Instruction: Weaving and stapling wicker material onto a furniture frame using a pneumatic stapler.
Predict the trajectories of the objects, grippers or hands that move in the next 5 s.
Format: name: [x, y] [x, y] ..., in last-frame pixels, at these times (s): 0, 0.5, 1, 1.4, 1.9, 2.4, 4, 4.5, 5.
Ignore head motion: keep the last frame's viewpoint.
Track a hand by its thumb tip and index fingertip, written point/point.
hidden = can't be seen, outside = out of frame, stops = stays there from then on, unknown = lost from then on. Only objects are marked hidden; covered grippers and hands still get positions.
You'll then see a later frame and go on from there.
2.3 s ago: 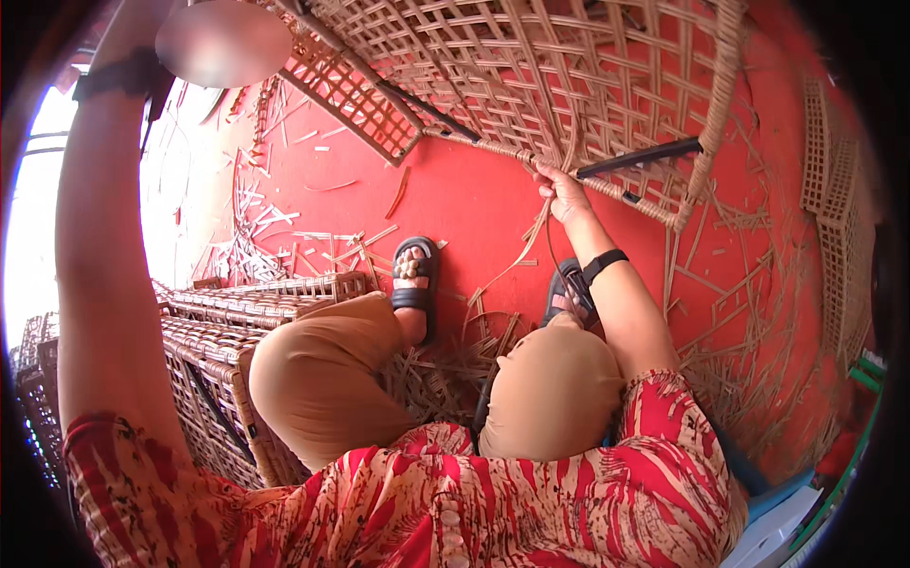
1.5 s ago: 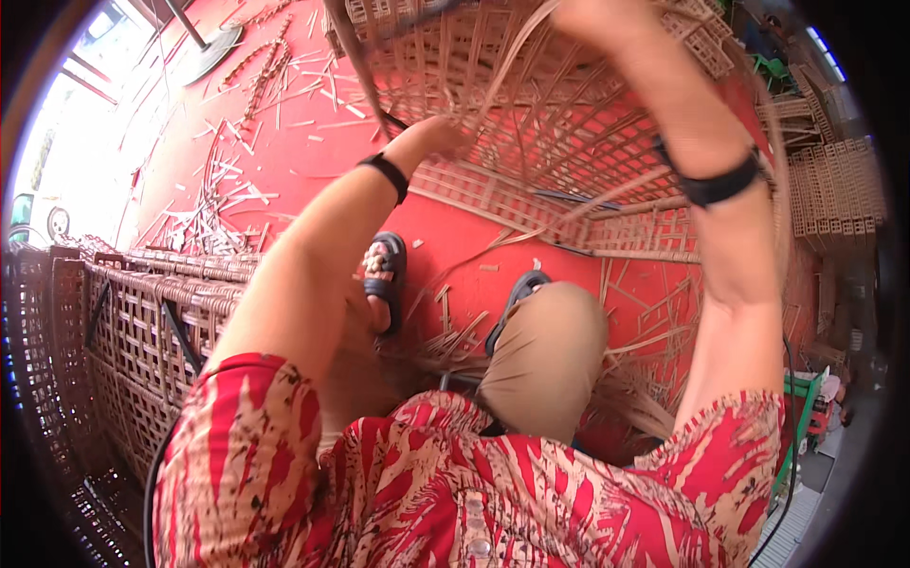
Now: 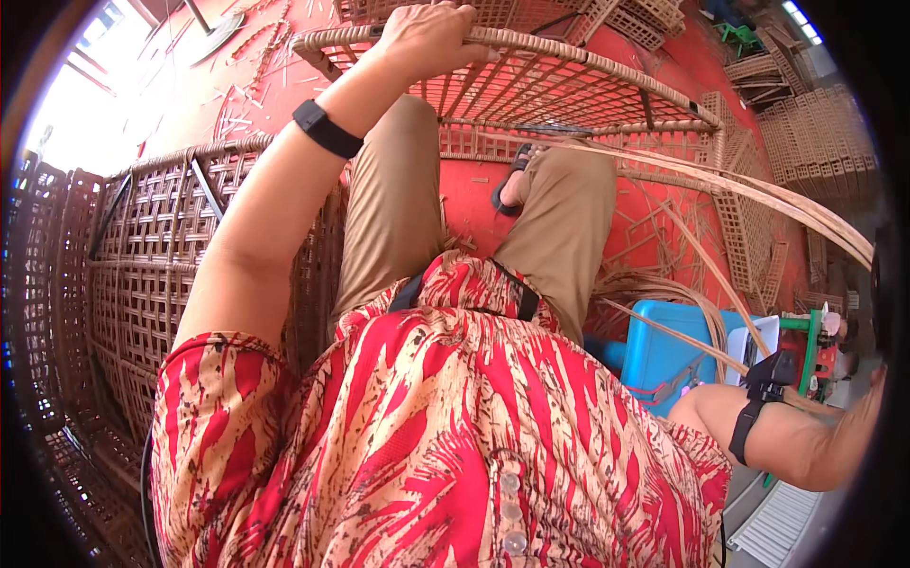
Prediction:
woven wicker furniture frame: [519, 92] [526, 109] [513, 105] [513, 105] [513, 105] [513, 105] [513, 105] [513, 105] [468, 132]
bunch of long wicker strips: hidden hidden [766, 203] [625, 183] [606, 191] [694, 196] [672, 156] [667, 210] [635, 236]
left hand: [487, 57]/[461, 28] [504, 92]/[510, 66] [588, 164]/[593, 157] [561, 168]/[572, 191] [568, 203]/[555, 194] [555, 255]/[572, 179] [557, 205]/[543, 203] [527, 233]/[510, 221] [527, 213]/[526, 202]

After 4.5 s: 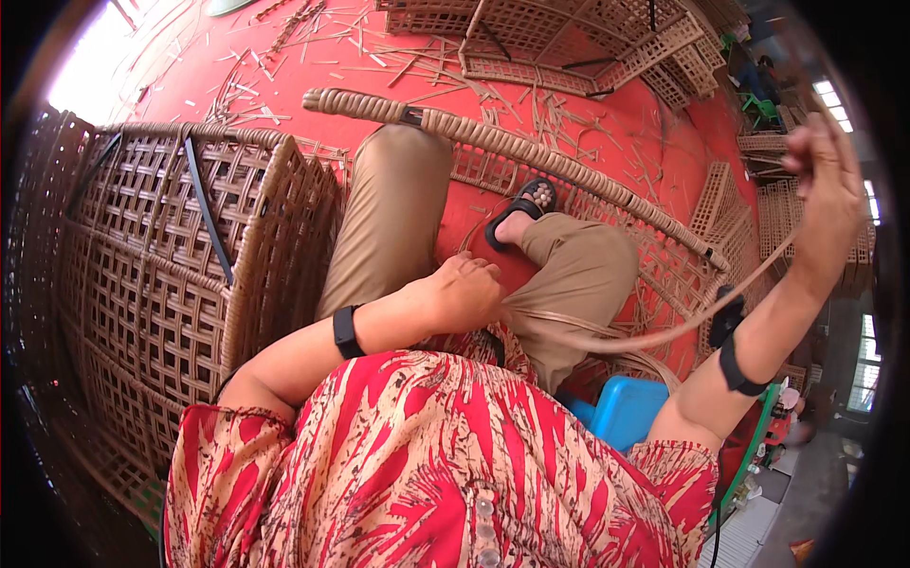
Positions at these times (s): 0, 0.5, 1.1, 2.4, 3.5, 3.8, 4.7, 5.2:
woven wicker furniture frame: [533, 168] [473, 191] [477, 202] [462, 198] [462, 187] stops
bunch of long wicker strips: [654, 338] [623, 371] [621, 366] [624, 324] [604, 304] [603, 294] [608, 288] [608, 287]
left hand: [507, 308]/[492, 291] [518, 303]/[519, 288] [518, 294]/[524, 270] [517, 208]/[538, 208] [523, 227]/[537, 203] [528, 223]/[538, 191] [523, 225]/[539, 213] [522, 225]/[534, 210]
right hand: [824, 133]/[813, 110] [672, 220]/[664, 197] [651, 262]/[643, 235] [629, 239]/[592, 198] [606, 202]/[585, 186] [600, 201]/[581, 183] [604, 196]/[608, 183] [603, 194]/[612, 184]

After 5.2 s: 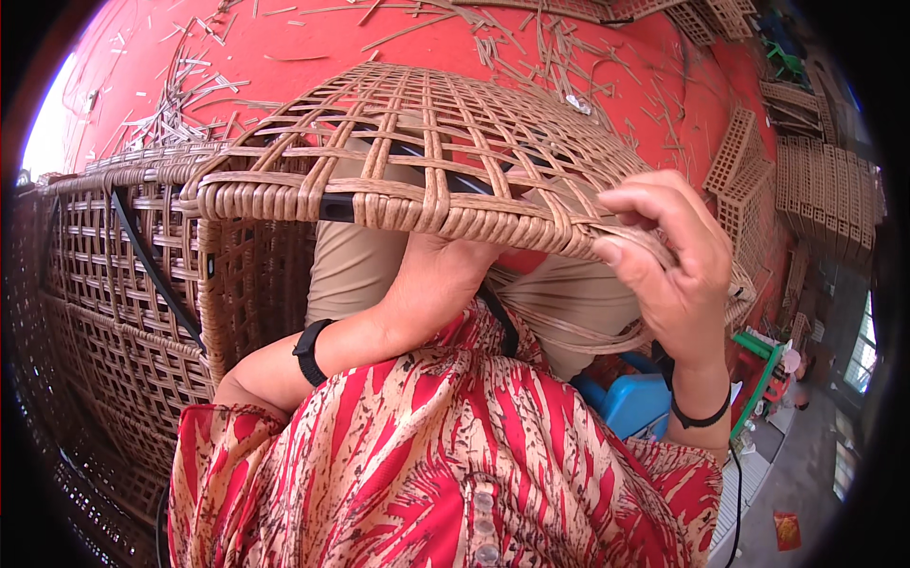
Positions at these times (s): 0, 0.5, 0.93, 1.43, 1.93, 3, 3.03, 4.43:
woven wicker furniture frame: [434, 156] [433, 157] [434, 159] [440, 162] [630, 180] [593, 167] [591, 166] [509, 144]
bunch of long wicker strips: [597, 345] [600, 354] [645, 320] [646, 319] [547, 314] [490, 285] [488, 285] [597, 280]
left hand: [500, 241]/[514, 216] [498, 249]/[514, 212] [492, 242]/[510, 208] [483, 204]/[514, 189] [456, 197]/[487, 167] [430, 194]/[436, 156] [429, 200]/[436, 158] [466, 168]/[472, 172]
right hand: [605, 235]/[618, 220] [602, 248]/[614, 230] [590, 203]/[565, 181] [586, 211]/[561, 186] [507, 217]/[518, 207] [456, 176]/[492, 176] [456, 174]/[492, 176] [565, 212]/[592, 169]

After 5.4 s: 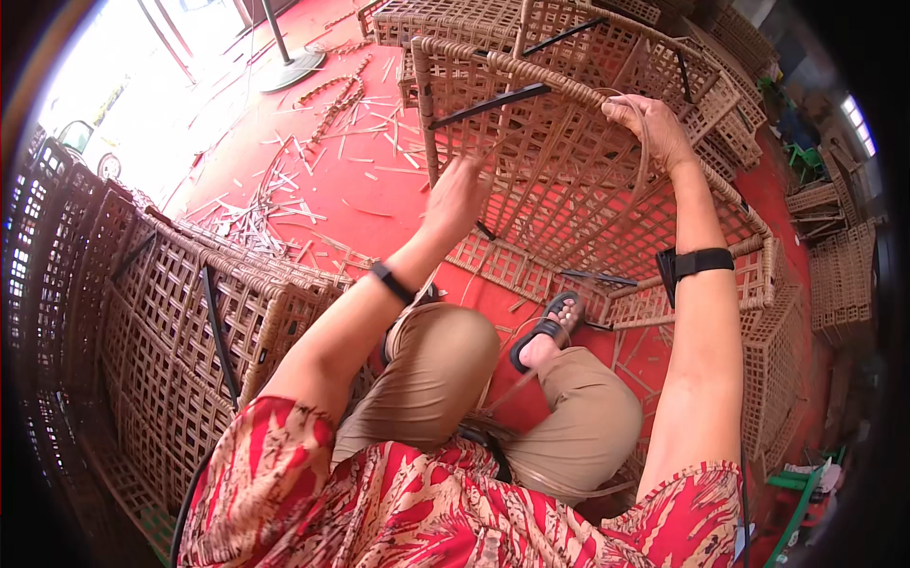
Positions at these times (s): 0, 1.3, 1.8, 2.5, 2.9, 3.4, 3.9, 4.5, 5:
woven wicker furniture frame: [576, 177] [588, 193] [573, 185] [585, 212] [576, 236] [562, 261] [544, 280] [543, 260] [529, 244]
bunch of long wicker strips: [626, 199] [581, 194] [537, 154] [570, 152] [536, 227] [512, 243] [519, 262] [503, 240] [530, 206]
left hand: [487, 184]/[478, 167] [546, 132]/[524, 113] [481, 201]/[473, 205] [571, 178]/[548, 141] [567, 175]/[577, 138] [554, 203]/[558, 169] [538, 236]/[538, 189] [558, 197]/[559, 139] [487, 229]/[493, 223]
right hand: [600, 107]/[607, 107] [621, 104]/[620, 108] [631, 104]/[617, 102] [607, 125]/[610, 124] [600, 164]/[602, 161] [587, 200]/[590, 194] [579, 235]/[587, 222] [549, 163]/[561, 155] [562, 155]/[573, 147]

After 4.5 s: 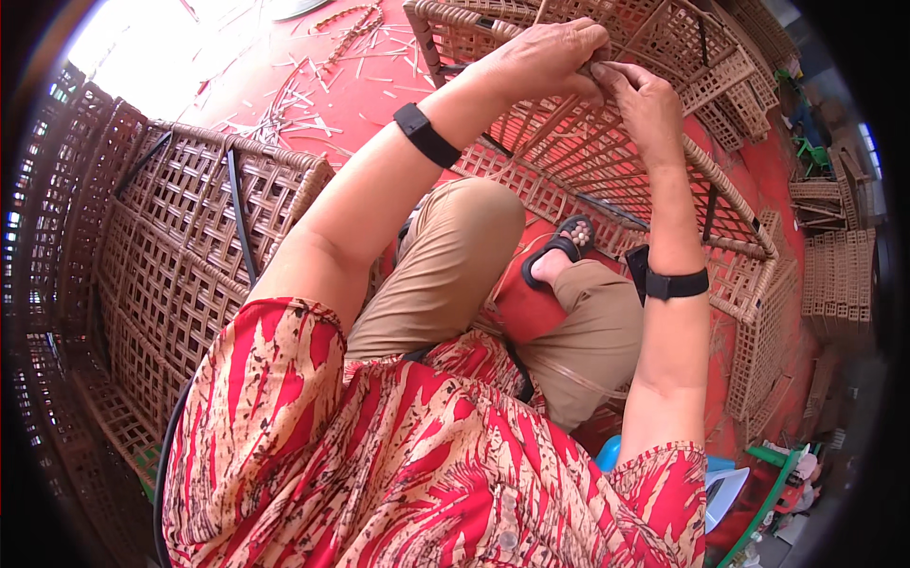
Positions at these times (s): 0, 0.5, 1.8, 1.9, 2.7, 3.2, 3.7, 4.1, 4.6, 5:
woven wicker furniture frame: [583, 149] [569, 137] [574, 126] [573, 126] [577, 137] [578, 139] [574, 137] [574, 131] stops
bunch of long wicker strips: [547, 128] [556, 124] [513, 126] [512, 126] [594, 99] [594, 109] [580, 108] [569, 100] [584, 104] [598, 100]
left hand: [600, 96]/[603, 50] [514, 140]/[518, 136] [430, 179]/[435, 186] [439, 175]/[443, 180] [578, 112]/[574, 99] [572, 127]/[572, 113] [561, 116]/[560, 110] [538, 102]/[538, 123] [561, 116]/[557, 125] [579, 109]/[577, 110]
right hand: [595, 67]/[601, 67] [604, 63]/[610, 63] [599, 67]/[613, 57] [598, 67]/[612, 58] [603, 79]/[611, 67] [606, 81]/[611, 68] [606, 79]/[613, 66] [608, 83]/[620, 62] [612, 89]/[618, 69] [609, 81]/[613, 63]

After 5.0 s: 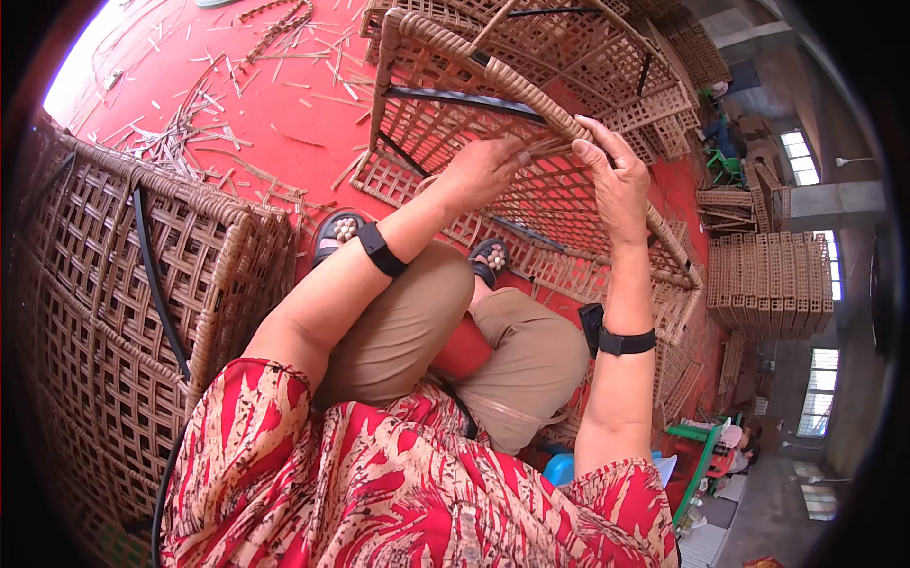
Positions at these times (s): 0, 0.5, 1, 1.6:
woven wicker furniture frame: [533, 185] [528, 199] [533, 208] [528, 214]
bunch of long wicker strips: [547, 148] [530, 158] [495, 167] [343, 318]
left hand: [527, 156]/[522, 154] [508, 172]/[490, 175] [451, 194]/[434, 192] [124, 498]/[115, 472]
right hand: [573, 140]/[579, 118] [564, 150]/[572, 121] [544, 148]/[562, 125] [517, 150]/[544, 138]

